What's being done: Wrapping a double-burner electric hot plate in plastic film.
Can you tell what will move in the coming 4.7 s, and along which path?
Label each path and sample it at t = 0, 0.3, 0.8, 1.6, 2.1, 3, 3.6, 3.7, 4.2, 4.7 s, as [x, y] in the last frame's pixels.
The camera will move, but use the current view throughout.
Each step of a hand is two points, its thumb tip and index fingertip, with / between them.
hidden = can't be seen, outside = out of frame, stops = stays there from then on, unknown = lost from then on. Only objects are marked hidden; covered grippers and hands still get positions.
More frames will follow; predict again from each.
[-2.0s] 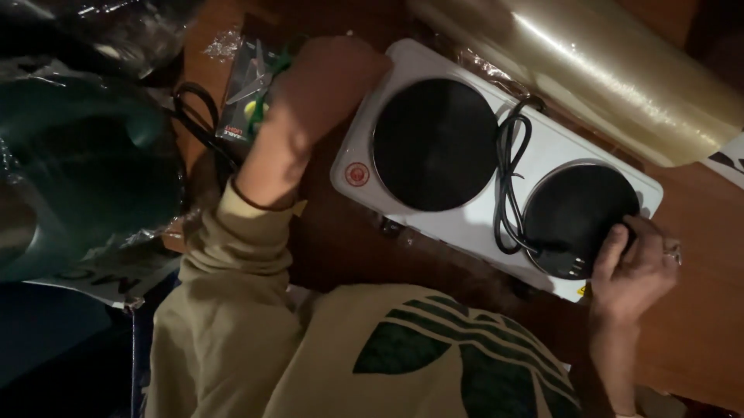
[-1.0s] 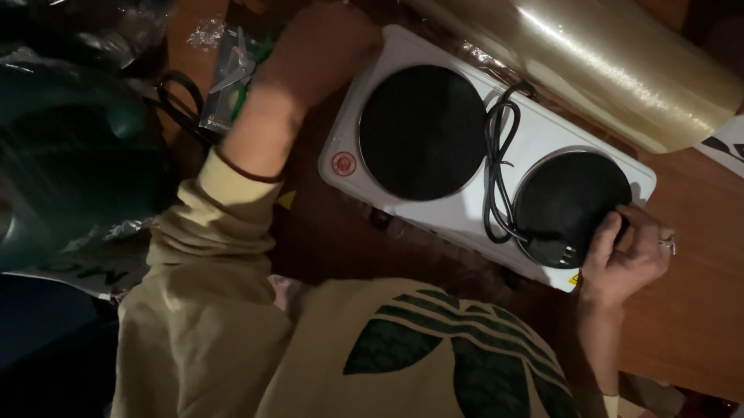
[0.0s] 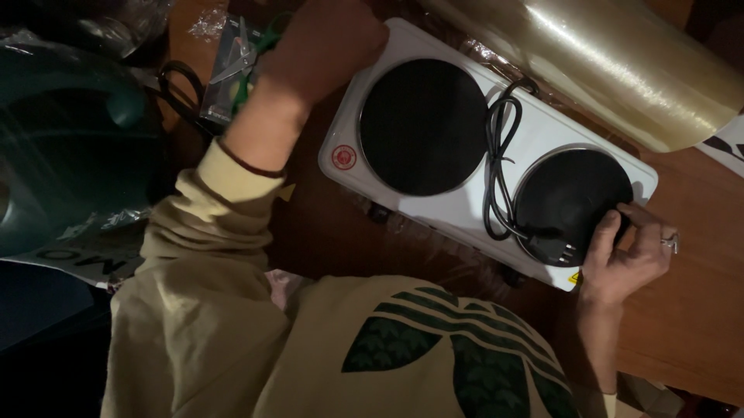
sheet of clear plastic film: [442, 251] [442, 251] [442, 251] [442, 251] [442, 251] [442, 251] [450, 262] [448, 260] [470, 283] [514, 253]
left hand: [358, 33]/[353, 41] [362, 37]/[357, 44] [366, 30]/[363, 35] [402, 6]/[403, 7] [406, 16]/[405, 20] [381, 304]/[370, 293] [410, 288]/[402, 258] [411, 286]/[406, 264] [426, 319]/[429, 323] [484, 222]/[491, 227]
right hand: [614, 213]/[618, 209] [615, 213]/[618, 209] [616, 211]/[621, 209] [624, 209]/[632, 206] [622, 209]/[631, 207] [516, 345]/[516, 339] [472, 307]/[469, 296] [465, 301]/[463, 292] [498, 336]/[492, 334] [572, 254]/[573, 266]

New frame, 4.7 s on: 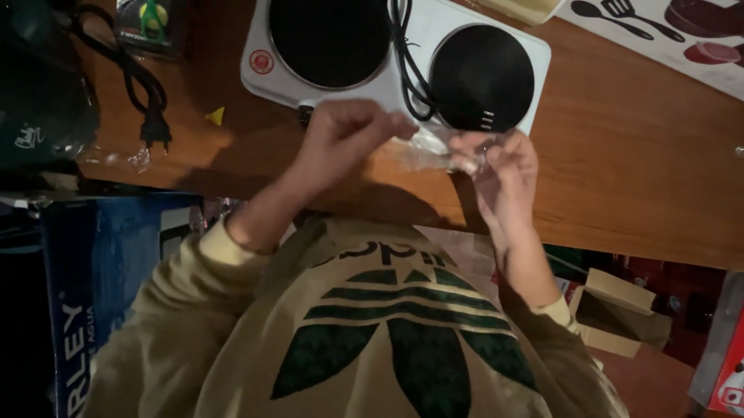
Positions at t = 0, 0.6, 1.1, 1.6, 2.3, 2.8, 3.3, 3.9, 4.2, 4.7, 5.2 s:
sheet of clear plastic film: [425, 149] [404, 198] [420, 179] [477, 111] [531, 65] [548, 82] [547, 78] [596, 52] [599, 64] [609, 68] [564, 51]
left hand: [395, 124]/[406, 130] [350, 175]/[354, 184] [369, 130]/[384, 137] [427, 57]/[432, 41] [471, 39]/[465, 40] [511, 28]/[506, 22] [525, 32]/[525, 48] outside [505, 24]/outside outside outside
right hand: [495, 147]/[497, 160] [442, 210]/[447, 170] [467, 165]/[471, 166] [483, 147]/[520, 107] [538, 75]/[550, 82] [560, 51]/[558, 40] [571, 45]/[580, 47] [737, 6]/[726, 15] outside/[728, 18] outside outside

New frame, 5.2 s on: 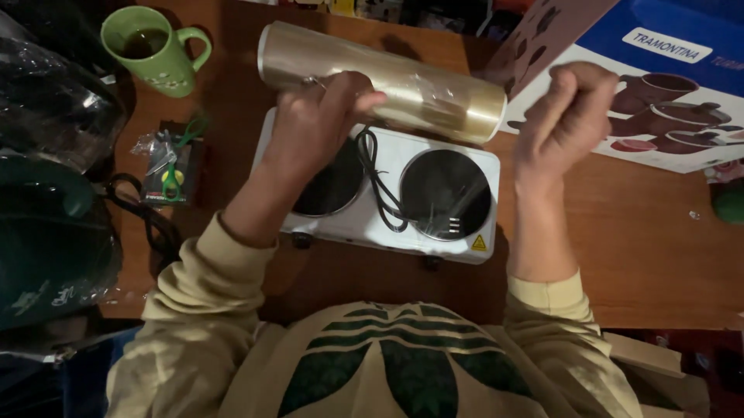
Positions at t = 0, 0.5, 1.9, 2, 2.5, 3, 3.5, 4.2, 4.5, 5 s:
large roll of plastic film: [381, 82] [381, 82] [375, 68] [377, 64] stops
sheet of clear plastic film: [432, 139] [423, 129] [411, 174] [413, 175] [412, 178] [410, 178] [408, 177] [408, 173] [403, 172] [398, 169]
left hand: [375, 98]/[356, 82] [370, 79]/[358, 63] [414, 180]/[416, 135] [415, 181]/[415, 136] [426, 172]/[418, 135] [425, 169]/[416, 139] [399, 148]/[394, 140] [392, 126]/[381, 130] [398, 127]/[388, 113] [398, 125]/[393, 119]
right hand: [571, 73]/[557, 75] [480, 32]/[486, 52] [485, 28]/[482, 31] [487, 16]/[484, 21] outside [418, 132]/[415, 121] [427, 138]/[432, 140] [448, 133]/[458, 130] [447, 156]/[454, 147] [411, 140]/[416, 123]

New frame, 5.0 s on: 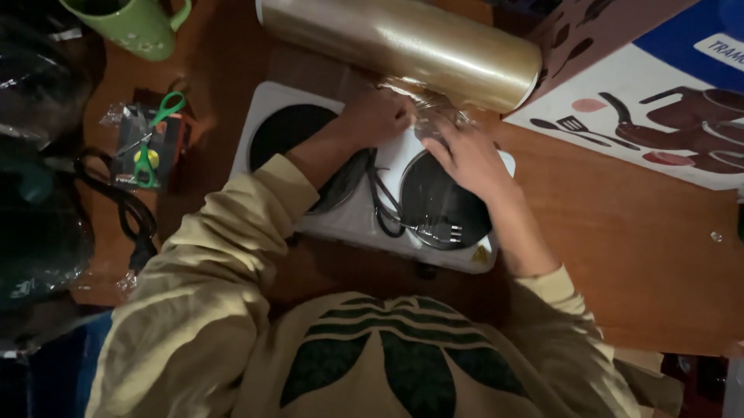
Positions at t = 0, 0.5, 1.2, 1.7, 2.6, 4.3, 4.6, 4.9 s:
large roll of plastic film: [399, 45] [399, 45] [399, 45] [399, 45] [399, 45] [415, 79] [421, 81] [409, 76]
sheet of clear plastic film: [409, 168] [407, 170] [423, 180] [409, 193] [416, 200] stops
left hand: [413, 118]/[408, 111] [410, 120]/[396, 106] [407, 223]/[415, 183] [428, 254]/[438, 223] [350, 191]/[337, 178] unknown
right hand: [428, 141]/[435, 121] [440, 131]/[446, 126] [465, 224]/[473, 217] [432, 271]/[432, 267] [423, 229]/[431, 176] [533, 130]/[542, 118] [525, 136]/[543, 118] [498, 153]/[540, 127]

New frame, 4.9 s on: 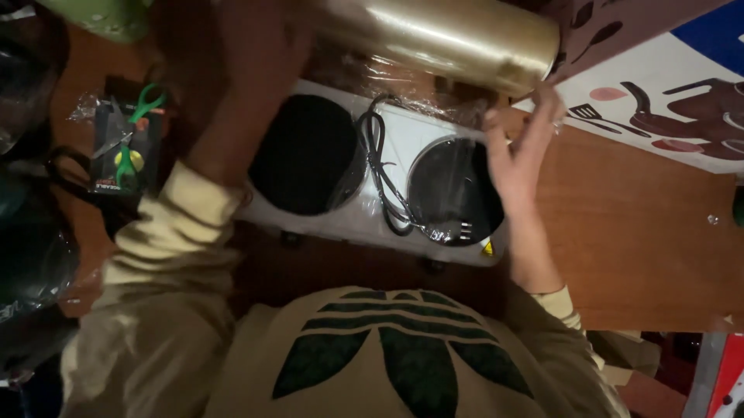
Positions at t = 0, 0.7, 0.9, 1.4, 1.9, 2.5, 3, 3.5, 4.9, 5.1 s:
left hand: [303, 26]/[289, 6] [384, 109]/[370, 94] [387, 111]/[374, 97] [389, 105]/[374, 89] [395, 99]/[369, 84] [392, 94]/[366, 103] [395, 105]/[381, 87] [396, 105]/[378, 89] [298, 107]/[297, 107] [250, 127]/[242, 106]
right hand: [491, 112]/[536, 83] [441, 119]/[445, 119] [438, 120]/[444, 125] [439, 109]/[450, 109] [450, 106]/[457, 106] [452, 104]/[455, 106] [449, 107]/[459, 97] [421, 118]/[430, 103] [522, 163]/[533, 146] [528, 212]/[539, 190]

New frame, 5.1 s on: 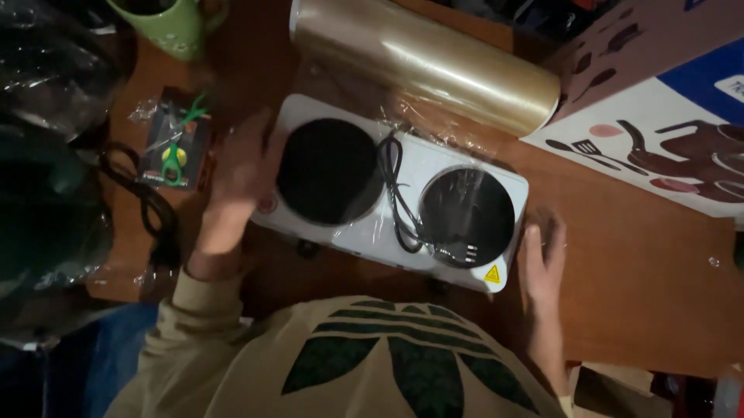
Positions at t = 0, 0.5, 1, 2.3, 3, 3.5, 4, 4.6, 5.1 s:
white double-burner hot plate: [392, 195] [403, 182] [398, 187] stops
large roll of plastic film: [425, 62] [425, 62] [425, 62] [424, 48] [417, 63] [425, 93] [399, 255] [388, 303] [384, 299]
left hand: [280, 128]/[275, 109] [299, 150]/[281, 131] [307, 87]/[272, 57] outside outside/[300, 0] [285, 2]/[280, 4] [259, 221]/[251, 223] [276, 284]/[262, 290] [277, 287]/[237, 262]
right hand: [533, 229]/[545, 210] [505, 214]/[528, 193] [527, 183]/[554, 158] [536, 133]/[549, 113] [533, 120]/[542, 114] [591, 162]/[598, 157] [578, 308]/[577, 298] [544, 336]/[534, 334] [540, 331]/[534, 329]

